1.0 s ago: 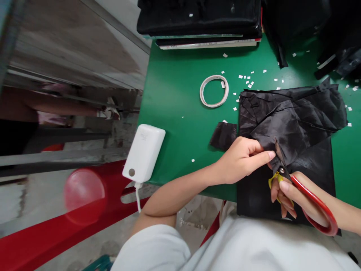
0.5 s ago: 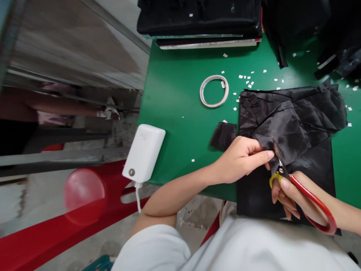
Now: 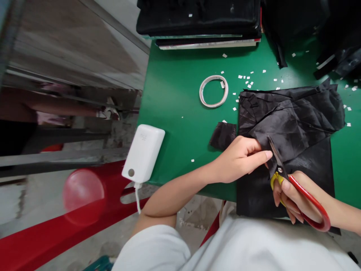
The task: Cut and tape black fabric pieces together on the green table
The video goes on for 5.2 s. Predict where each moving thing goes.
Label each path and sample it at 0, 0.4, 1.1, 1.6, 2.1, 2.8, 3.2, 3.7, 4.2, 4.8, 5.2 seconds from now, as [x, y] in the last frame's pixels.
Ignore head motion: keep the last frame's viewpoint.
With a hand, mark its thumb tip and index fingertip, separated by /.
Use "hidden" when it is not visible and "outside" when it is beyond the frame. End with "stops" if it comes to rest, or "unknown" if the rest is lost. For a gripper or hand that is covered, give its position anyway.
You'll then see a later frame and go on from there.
left hand: [276, 157]/[259, 172] [280, 146]/[253, 168] [271, 142]/[251, 156] [277, 143]/[252, 162] [280, 152]/[253, 170] [273, 155]/[255, 175] [273, 156]/[254, 175] [272, 155]/[252, 174] [272, 156]/[254, 171] [273, 142]/[251, 162] [274, 143]/[250, 166]
right hand: [277, 179]/[278, 209] [277, 182]/[279, 209] [277, 185]/[279, 210] [283, 193]/[279, 212] [283, 192]/[282, 210] [280, 191]/[277, 207] [279, 186]/[276, 207] [277, 184]/[278, 210] [275, 185]/[279, 210] [276, 186]/[281, 210] [283, 194]/[282, 213]

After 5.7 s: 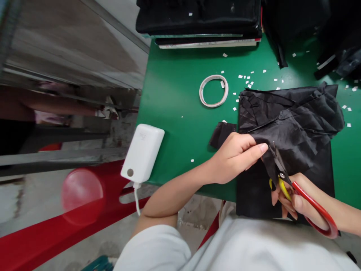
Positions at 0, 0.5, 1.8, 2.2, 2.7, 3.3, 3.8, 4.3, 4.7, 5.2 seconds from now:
large crumpled black fabric piece: [298, 131] [299, 132] [298, 132] [298, 132] [299, 132] [299, 132] [300, 132] [301, 132] [304, 133] [306, 134]
left hand: [275, 147]/[250, 167] [273, 156]/[252, 176] [276, 160]/[262, 176] [273, 159]/[261, 177] [272, 141]/[256, 158] [274, 145]/[254, 163] [276, 145]/[255, 164] [270, 145]/[255, 166] [270, 151]/[262, 171] [270, 154]/[261, 174]

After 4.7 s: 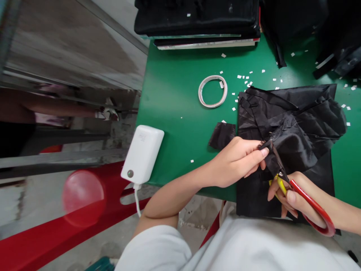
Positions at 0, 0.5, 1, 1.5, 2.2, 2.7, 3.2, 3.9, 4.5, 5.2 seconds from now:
scissors with red and yellow handles: [288, 182] [288, 183] [287, 183] [285, 181] [285, 180] [286, 180] [289, 183] [302, 187] hidden hidden
narrow black fabric strip: hidden hidden hidden hidden hidden hidden hidden [258, 151] [259, 137] [268, 148]
left hand: [269, 151]/[261, 171] [270, 154]/[260, 174] [270, 154]/[259, 174] [268, 154]/[256, 172] [268, 153]/[254, 174] [267, 154]/[248, 172] [268, 160]/[247, 172] [263, 149]/[240, 160] [259, 125]/[257, 129] [261, 125]/[259, 127]
right hand: [286, 196]/[275, 208] [285, 193]/[272, 204] [283, 187]/[274, 206] [278, 184]/[276, 207] [276, 183]/[278, 207] [281, 185]/[278, 208] [287, 195]/[279, 211] [306, 201]/[288, 222] unknown

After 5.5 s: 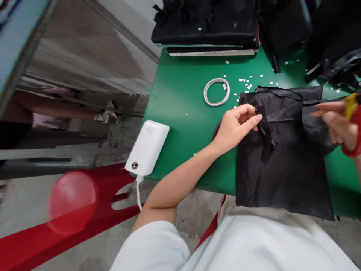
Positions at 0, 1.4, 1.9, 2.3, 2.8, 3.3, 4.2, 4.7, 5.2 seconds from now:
scissors with red and yellow handles: hidden [326, 122] [327, 123] [328, 122] [314, 134] [299, 148] [308, 144] [307, 141] [333, 123]
narrow black fabric strip: [266, 136] [281, 148] [281, 138] [276, 127] [257, 105] [270, 118] [278, 122] [277, 120] [271, 129]
left hand: [267, 117]/[254, 121] [287, 154]/[282, 138] [283, 148]/[280, 145] [281, 137]/[273, 148] [262, 113]/[254, 128] [270, 132]/[257, 147] [269, 132]/[255, 145] [267, 130]/[252, 144] [269, 134]/[255, 146]

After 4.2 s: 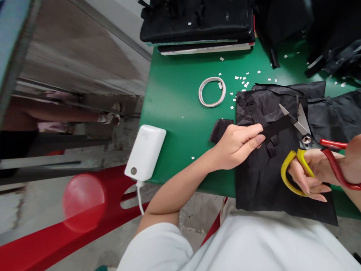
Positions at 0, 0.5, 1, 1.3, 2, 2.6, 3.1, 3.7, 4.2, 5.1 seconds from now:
scissors with red and yellow handles: [310, 148] [308, 147] [339, 127] [327, 127] [315, 132] [314, 131] [315, 132] [326, 132] [345, 133] [309, 134]
narrow black fabric strip: [276, 127] [274, 126] [269, 134] [281, 162] [268, 168] stops
narrow black fabric strip: [272, 143] [272, 143] [272, 143] [272, 143] [272, 143] [268, 137] [269, 135] [283, 141] [290, 131] [280, 142]
left hand: [267, 137]/[252, 150] [265, 135]/[250, 149] [267, 139]/[253, 151] [270, 168]/[253, 174] [270, 166]/[260, 155] [260, 133]/[261, 129] [266, 135]/[261, 138] [272, 146]/[274, 136] [268, 135]/[268, 137] [283, 154]/[281, 156]
right hand: outside/[311, 196] [359, 136]/[302, 194] outside/[317, 162] [294, 144]/[291, 125] [292, 142]/[284, 134] [290, 143]/[285, 136] [287, 145]/[286, 136] [290, 141]/[297, 152] [325, 124]/[322, 134] [278, 145]/[285, 152]

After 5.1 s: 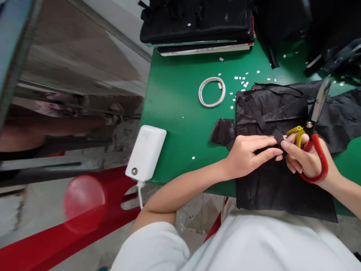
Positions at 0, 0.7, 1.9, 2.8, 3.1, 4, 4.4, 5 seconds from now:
scissors with red and yellow handles: [309, 132] [307, 136] [324, 129] [321, 128] [322, 129] [296, 150] [300, 145] [307, 141]
narrow black fabric strip: [279, 140] [278, 133] [287, 136] [285, 137] [285, 139] [260, 111] [275, 126] [278, 120]
left hand: [283, 153]/[280, 154] [281, 142]/[271, 144] [280, 147]/[285, 149] [281, 149]/[281, 151] [286, 152]/[279, 152] [260, 121]/[254, 124] [270, 136]/[265, 141] [274, 131]/[261, 134]
right hand: [278, 144]/[285, 151] [276, 147]/[283, 156] [286, 135]/[295, 147] [283, 136]/[292, 143] [285, 135]/[292, 145] [329, 145]/[303, 180] [348, 140]/[283, 178] outside/[307, 179]

